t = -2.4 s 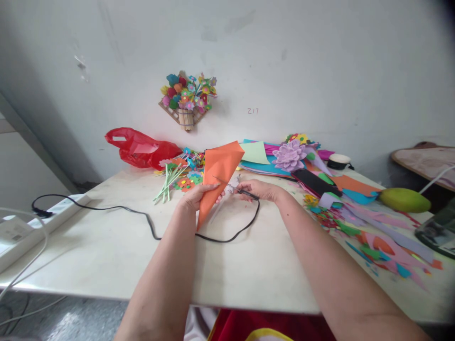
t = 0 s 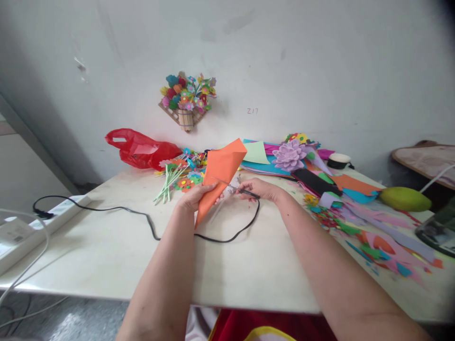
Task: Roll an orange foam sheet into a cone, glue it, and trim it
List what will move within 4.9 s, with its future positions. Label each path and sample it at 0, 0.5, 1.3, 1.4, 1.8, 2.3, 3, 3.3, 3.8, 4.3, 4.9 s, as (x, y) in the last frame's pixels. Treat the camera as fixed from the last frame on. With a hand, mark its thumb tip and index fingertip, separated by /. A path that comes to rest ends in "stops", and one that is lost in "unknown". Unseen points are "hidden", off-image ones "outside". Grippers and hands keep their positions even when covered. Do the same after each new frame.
orange foam cone: (217, 180) (219, 180) (220, 180) (221, 180) (222, 180) (223, 181) (226, 182) (226, 182) (229, 184) stops

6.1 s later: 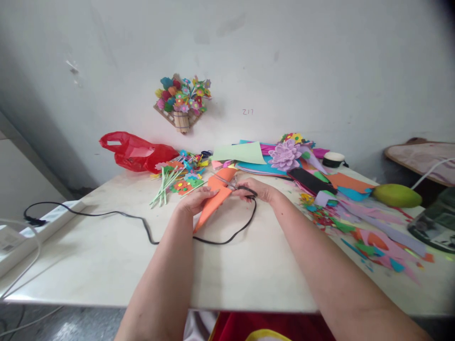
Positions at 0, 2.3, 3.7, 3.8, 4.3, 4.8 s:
orange foam cone: (214, 201) (205, 171) (214, 178) (215, 180) (218, 183) (220, 185)
black-handled scissors: (237, 188) (265, 187) stops
left hand: (218, 194)/(221, 192) (217, 174)/(204, 167) (225, 181)/(212, 173) (224, 181)/(212, 174) (221, 185)/(216, 179) (221, 188)/(219, 178)
right hand: (233, 194)/(237, 196) (215, 197)/(210, 179) (232, 186)/(226, 177) (231, 182)/(227, 176) (223, 184)/(222, 185) (224, 188)/(224, 190)

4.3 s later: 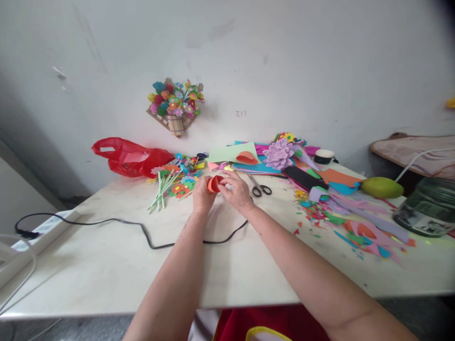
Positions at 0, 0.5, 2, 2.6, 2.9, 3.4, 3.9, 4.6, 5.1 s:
orange foam cone: (215, 185) (217, 186) (217, 181) (213, 178) (209, 181) (212, 180) (212, 184) (206, 190) (203, 192)
black-handled scissors: (259, 188) (259, 188) (259, 188) (259, 188) (259, 188) (255, 183) (255, 182) (250, 183) (238, 192)
left hand: (218, 186)/(213, 180) (219, 189)/(216, 180) (190, 182)/(189, 178) (219, 184)/(211, 175) (219, 183)/(208, 176) (215, 185)/(207, 178) (210, 188)/(207, 182) (203, 193)/(202, 187) (202, 194)/(201, 188)
right hand: (220, 185)/(219, 186) (222, 189)/(222, 191) (229, 184)/(229, 187) (239, 171)/(236, 177) (262, 188)/(262, 185) (260, 189)/(259, 187) (246, 181)/(244, 182) (247, 187)/(248, 190) (238, 194)/(246, 195)

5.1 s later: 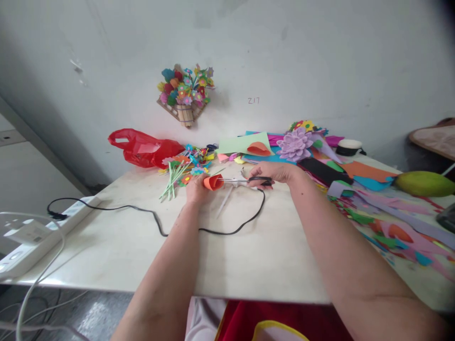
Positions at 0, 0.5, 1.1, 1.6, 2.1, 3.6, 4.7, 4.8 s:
right hand: (249, 186)/(257, 187) (244, 188)/(252, 187) (241, 189)/(248, 188) (239, 191)/(246, 189) (233, 190)/(242, 191) (241, 189)/(250, 188) stops

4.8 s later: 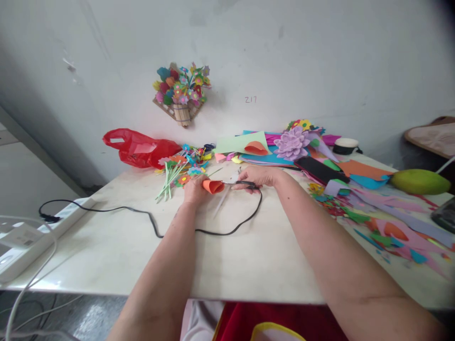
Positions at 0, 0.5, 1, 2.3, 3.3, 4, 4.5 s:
black-handled scissors: (239, 184) (239, 183) (238, 184) (231, 187) (227, 190) (225, 190) (223, 191)
right hand: (234, 192)/(244, 191) (235, 190)/(241, 190) (230, 192)/(241, 192) (219, 194)/(233, 190) (215, 197)/(229, 194) (216, 195)/(227, 194) (215, 193)/(226, 194)

